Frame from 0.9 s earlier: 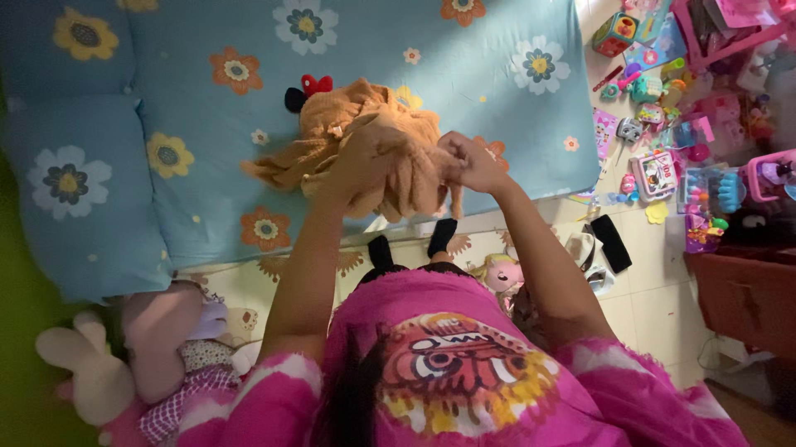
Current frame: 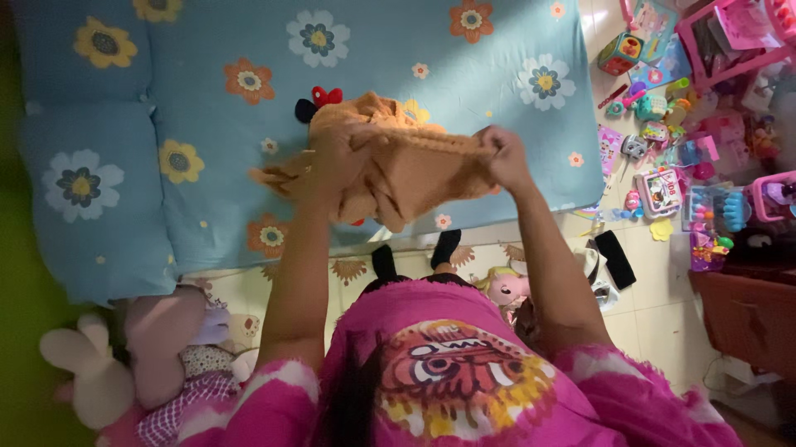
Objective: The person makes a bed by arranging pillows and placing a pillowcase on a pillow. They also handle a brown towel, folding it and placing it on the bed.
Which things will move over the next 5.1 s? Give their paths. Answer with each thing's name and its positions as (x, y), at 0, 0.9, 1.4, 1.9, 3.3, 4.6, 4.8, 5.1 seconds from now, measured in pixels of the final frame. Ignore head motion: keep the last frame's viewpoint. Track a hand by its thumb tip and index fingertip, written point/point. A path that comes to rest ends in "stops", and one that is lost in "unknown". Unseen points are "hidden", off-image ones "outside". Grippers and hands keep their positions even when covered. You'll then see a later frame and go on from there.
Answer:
brown towel: (386, 164) (475, 148) (525, 137) (506, 144) (503, 131) (500, 138) (476, 146) (452, 152)
left hand: (383, 141)/(382, 130) (489, 141)/(488, 129) (482, 130)/(461, 130) (443, 213)/(414, 180) (518, 200)/(506, 174) (409, 66)/(417, 65) (471, 81)/(471, 98) (475, 127)/(469, 125)
right hand: (480, 152)/(484, 146) (660, 112)/(662, 95) (768, 112)/(769, 100) (738, 129)/(722, 116) (699, 74)/(712, 54) (675, 148)/(662, 142) (602, 143)/(592, 128) (526, 147)/(519, 133)

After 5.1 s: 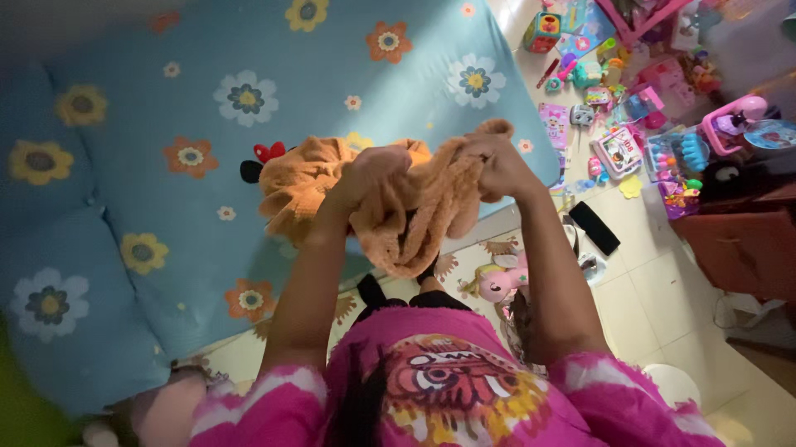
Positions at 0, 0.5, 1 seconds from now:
brown towel: (392, 199) (381, 183) (376, 176)
left hand: (403, 176)/(401, 171) (404, 171)/(406, 159) (370, 159)/(375, 139)
right hand: (468, 173)/(457, 162) (439, 177)/(452, 146) (466, 159)/(473, 154)

